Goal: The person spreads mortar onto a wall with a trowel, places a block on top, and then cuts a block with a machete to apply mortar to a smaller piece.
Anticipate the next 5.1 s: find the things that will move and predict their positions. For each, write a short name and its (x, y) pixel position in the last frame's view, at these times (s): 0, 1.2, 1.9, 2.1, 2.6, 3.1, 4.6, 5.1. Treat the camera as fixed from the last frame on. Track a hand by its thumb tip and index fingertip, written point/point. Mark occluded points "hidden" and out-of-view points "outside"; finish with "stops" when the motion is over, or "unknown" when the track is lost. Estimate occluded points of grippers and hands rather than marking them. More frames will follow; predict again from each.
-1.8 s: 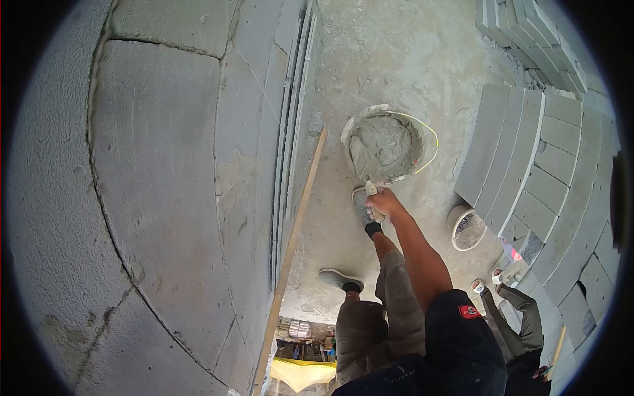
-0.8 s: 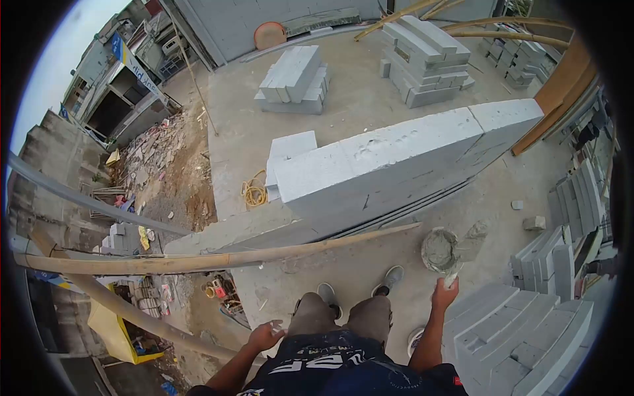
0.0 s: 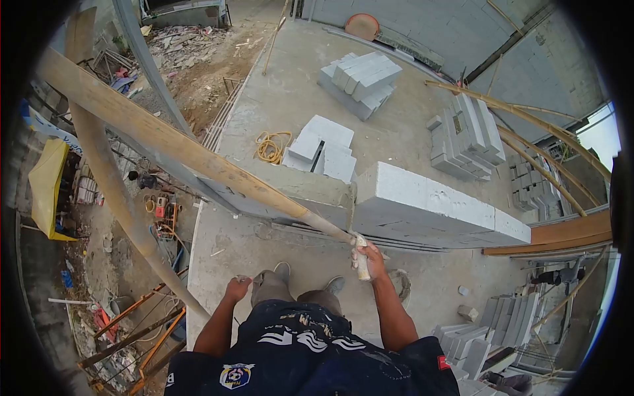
pointed mortar trowel: (354, 218) (394, 179) (410, 183) (351, 226) (341, 221) (394, 203) hidden (385, 163)
left hand: (250, 278)/(248, 282) (249, 272)/(244, 276) (237, 284)/(236, 288) (233, 282)/(231, 287) (250, 264)/(249, 268) (250, 283)/(248, 288) (240, 303)/(242, 309) (251, 299)/(250, 305)
right hand: (359, 249)/(353, 244) (411, 197)/(419, 188) (433, 213)/(441, 208) (368, 235)/(362, 241) (351, 240)/(346, 247) (395, 239)/(384, 239) unknown

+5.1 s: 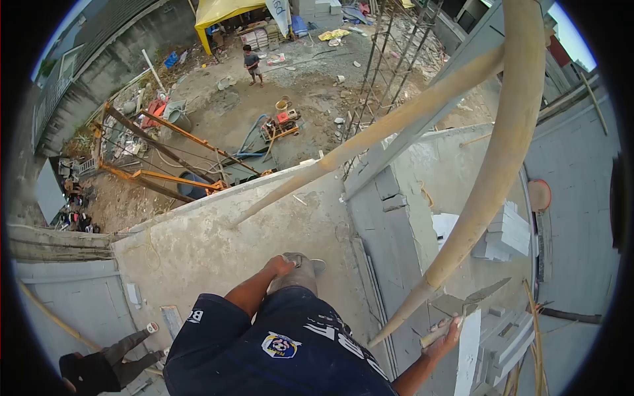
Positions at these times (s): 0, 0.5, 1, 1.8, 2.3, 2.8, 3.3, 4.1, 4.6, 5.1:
pointed mortar trowel: (468, 304) (415, 326) (379, 373) (343, 361) (343, 361) (343, 361) (343, 361) hidden hidden hidden
left hand: (295, 263)/(284, 263) (322, 236)/(315, 233) (334, 260)/(326, 254) (342, 342)/(339, 333) outside outside outside outside unknown
right hand: (458, 320)/(454, 314) (420, 351)/(422, 345) (380, 381)/(382, 380) (331, 383)/(326, 375) outside outside outside outside outside unknown

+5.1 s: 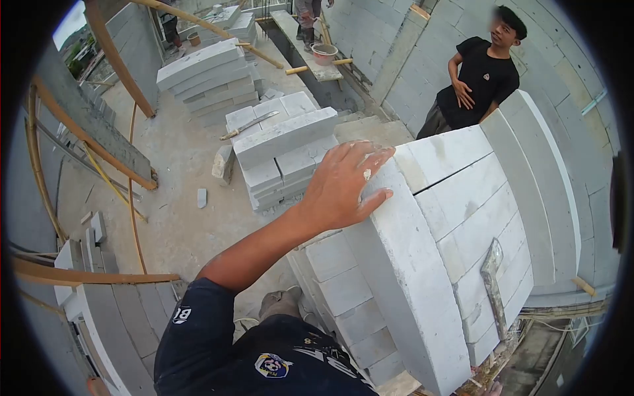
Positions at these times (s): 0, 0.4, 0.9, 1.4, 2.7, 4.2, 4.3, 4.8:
long light-grey concrete block: (395, 273) (413, 277) (401, 283) outside hidden outside outside outside

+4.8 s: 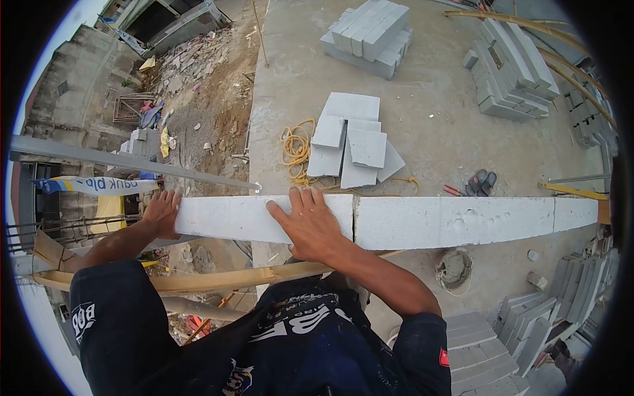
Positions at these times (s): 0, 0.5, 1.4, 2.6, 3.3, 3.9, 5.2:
long light-grey concrete block: (263, 218) (261, 220) (221, 207) (236, 216) (229, 222) (242, 219) (236, 208)
left hand: (177, 235)/(175, 195) (179, 240)/(176, 195) (198, 250)/(184, 246) (201, 221)/(190, 216) (197, 224)/(191, 220) (199, 224)/(192, 219) (203, 222)/(191, 219)
right hand: (297, 241)/(274, 203) (298, 240)/(274, 206) (338, 244)/(317, 176) (352, 237)/(326, 185) (348, 243)/(318, 193) (355, 253)/(358, 167) (357, 237)/(334, 184)

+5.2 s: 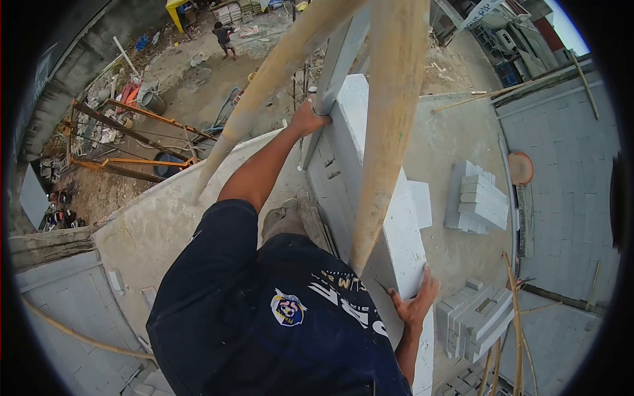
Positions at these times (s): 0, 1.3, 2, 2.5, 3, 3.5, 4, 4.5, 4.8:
long light-grey concrete block: (384, 183) (374, 184) (383, 190) (396, 211) (396, 211) (396, 211) (390, 201) stops
left hand: (329, 121)/(320, 100) (322, 126)/(323, 105) (314, 127)/(316, 108) (314, 124)/(316, 107) (311, 124)/(312, 104) (315, 124)/(315, 111) stops
right hand: (391, 293)/(429, 267) (387, 296)/(421, 268) (389, 296)/(420, 267) (425, 292)/(447, 276) (467, 284)/(477, 271) (435, 286)/(439, 282) (386, 290)/(428, 266) (391, 294)/(427, 266) (394, 292)/(431, 269)

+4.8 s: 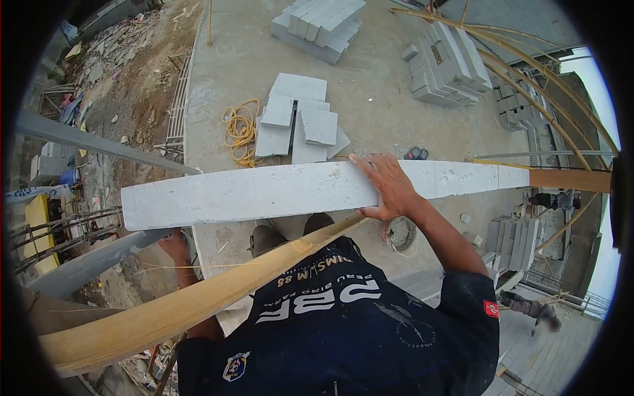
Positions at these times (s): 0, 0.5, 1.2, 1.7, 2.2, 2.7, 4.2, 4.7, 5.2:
long light-grey concrete block: (253, 193) (257, 193) (257, 192) (248, 202) (215, 194) (222, 199) (243, 190) (238, 199) (173, 225)
left hand: (175, 221)/(163, 218) (173, 221)/(162, 218) (175, 236)/(161, 230) (180, 246)/(165, 239) (180, 225)/(169, 223) (181, 217)/(168, 215) (184, 213)/(165, 221) (189, 210)/(166, 209) (183, 214)/(158, 214)
right hand: (365, 205)/(357, 154) (363, 160)/(361, 131) (369, 205)/(383, 154) (361, 216)/(354, 165) (282, 185)/(277, 143) (116, 202)/(100, 186) (141, 205)/(119, 194) (136, 199)/(110, 191) (132, 214)/(110, 197)

